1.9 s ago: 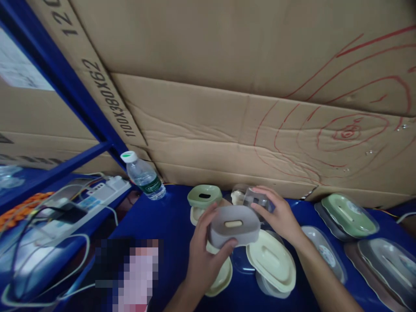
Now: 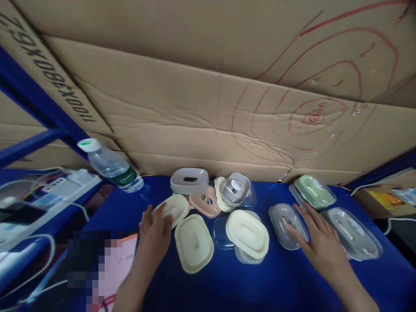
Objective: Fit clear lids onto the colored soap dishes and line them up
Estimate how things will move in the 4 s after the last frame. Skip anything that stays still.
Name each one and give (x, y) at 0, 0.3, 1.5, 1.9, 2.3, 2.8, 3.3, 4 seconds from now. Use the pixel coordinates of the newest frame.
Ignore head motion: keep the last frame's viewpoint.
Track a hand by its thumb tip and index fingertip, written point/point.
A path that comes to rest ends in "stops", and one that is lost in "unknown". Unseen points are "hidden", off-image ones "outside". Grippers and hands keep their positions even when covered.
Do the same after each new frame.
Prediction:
gray soap dish: (287, 225) (286, 216) (158, 195) (181, 195) (203, 170) (226, 169) (266, 192) hidden
green soap dish: (315, 192) (315, 192) (315, 192) (315, 192) (315, 192) (315, 192) (315, 192) (281, 196)
cream soap dish base: hidden hidden (155, 196) (180, 199) (140, 195) (153, 189) (158, 186) (158, 186)
clear plastic lid: (289, 224) (287, 214) (206, 179) (194, 176) stops
clear plastic lid: (317, 190) (317, 190) (317, 190) (317, 190) (317, 190) (317, 190) (317, 190) (286, 194)
right hand: (287, 226)/(290, 206) (281, 226)/(293, 211) (215, 185)/(211, 170) (200, 214)/(191, 199) (216, 185)/(210, 175) (240, 183)/(237, 175) (277, 209)/(276, 198) (278, 211)/(286, 176)

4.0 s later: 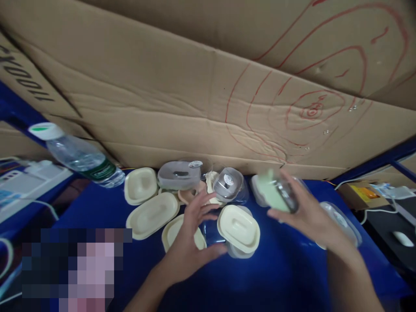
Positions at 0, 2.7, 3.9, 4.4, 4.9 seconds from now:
green soap dish: (274, 192) (124, 194) (134, 197) stops
gray soap dish: (342, 222) (327, 221) (220, 207) stops
peach soap dish: (310, 231) (310, 231) (310, 231) (310, 231) (313, 220)
cream soap dish base: (261, 194) (104, 204) (111, 206) stops
clear plastic lid: (278, 190) (212, 175) stops
clear plastic lid: (343, 221) (328, 219) (230, 201) (255, 187) (257, 187)
left hand: (225, 246)/(206, 195) (157, 191)/(123, 178) (176, 200)/(167, 187) (182, 201)/(178, 189) (185, 200)/(181, 188)
right hand: (270, 207)/(279, 171) (327, 228)/(338, 205) (233, 217)/(239, 183) (260, 198)/(263, 181) (310, 226)/(320, 214)

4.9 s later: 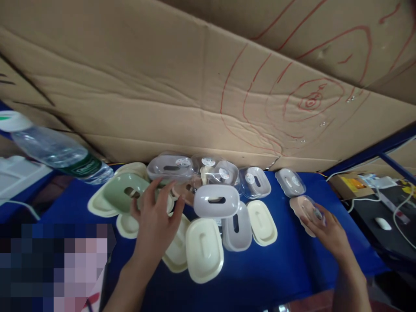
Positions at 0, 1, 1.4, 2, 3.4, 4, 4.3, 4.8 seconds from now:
peach soap dish: (307, 212) (187, 168) (193, 174) (196, 200) (184, 234) stops
gray soap dish: (290, 182) (290, 182) (290, 182) (290, 182) (283, 184) (179, 200) (169, 203) (172, 198)
clear plastic lid: (311, 211) (225, 162) (226, 166) (225, 171) (221, 172) hidden hidden hidden
clear plastic lid: (291, 180) (291, 180) (291, 180) (291, 180) (284, 183) (218, 185) (228, 184) (212, 175)
left hand: (180, 195)/(176, 183) (191, 198)/(180, 177) (186, 197)/(186, 185) (205, 215)/(205, 203) unknown
right hand: (304, 218)/(313, 206) (221, 179)/(224, 148) (222, 182)/(224, 151) (224, 186)/(225, 156) (281, 193)/(291, 181) (218, 208)/(220, 177) (232, 204)/(234, 179) (212, 193)/(208, 167)

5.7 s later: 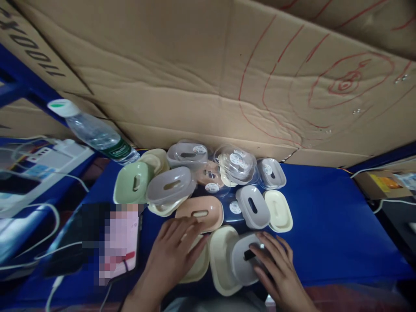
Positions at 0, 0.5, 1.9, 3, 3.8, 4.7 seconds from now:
gray soap dish: (250, 257) (272, 253) (274, 255) (229, 262) stops
peach soap dish: (200, 213) (203, 203) (204, 213) stops
cream soap dish base: (224, 260) (224, 260) (230, 271) (228, 269) (226, 265) (226, 262)
left hand: (200, 229)/(205, 218) (202, 220)/(210, 207) (200, 293)/(215, 279) (209, 286)/(214, 274) (190, 281)/(195, 272) (132, 252)/(115, 233)
right hand: (258, 266)/(250, 248) (281, 269)/(275, 255) (267, 296)/(241, 285) (232, 289)/(224, 276) (229, 286)/(221, 276) (230, 286)/(221, 276)

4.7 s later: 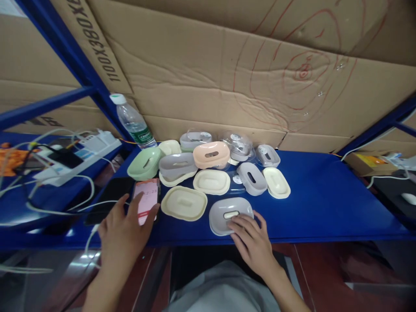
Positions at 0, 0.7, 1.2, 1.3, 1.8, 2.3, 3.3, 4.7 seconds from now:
cream soap dish base: (276, 183) (276, 183) (276, 183) (276, 183) (276, 183) (274, 187) (272, 192) (270, 193)
clear plastic lid: (266, 154) (266, 154) (266, 154) (266, 154) (266, 154) (266, 154) (266, 154) (232, 219)
left hand: (153, 206)/(139, 194) (130, 197)/(104, 190) unknown
right hand: (234, 234)/(226, 226) (234, 234)/(226, 227) (235, 233)/(226, 225) (234, 233)/(226, 225) (264, 211)/(261, 196) (274, 203)/(273, 198) (275, 208)/(275, 196) (244, 240)/(234, 221)

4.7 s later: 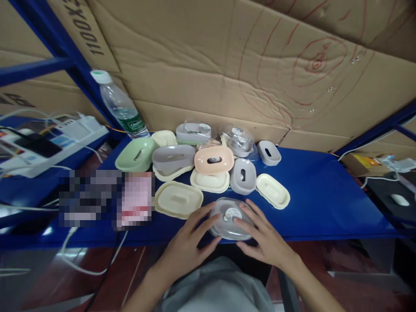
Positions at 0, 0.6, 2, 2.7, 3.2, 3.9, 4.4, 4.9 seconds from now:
gray soap dish: (231, 220) (232, 222) (231, 222) (289, 180) (297, 163) stops
cream soap dish base: (178, 200) (178, 200) (178, 200) (178, 200) (178, 200) (178, 199) (205, 213) (208, 216)
cream soap dish base: (273, 191) (273, 191) (273, 191) (273, 191) (273, 191) (271, 188) (272, 202) (264, 208)
clear plastic lid: (231, 217) (231, 218) (231, 218) (289, 178) (297, 161) stops
left hand: (215, 234)/(221, 216) (215, 235)/(221, 219) (215, 235)/(221, 218) (214, 234)/(222, 216) (215, 232)/(222, 224) (207, 223)/(214, 214) (224, 238)/(229, 224) (208, 236)/(213, 231)
right hand: (243, 238)/(235, 219) (244, 240)/(234, 223) (238, 242)/(232, 223) (287, 198)/(297, 181) (293, 168)/(300, 158) (267, 202)/(267, 189) (271, 217)/(267, 207) (264, 222)/(260, 206)

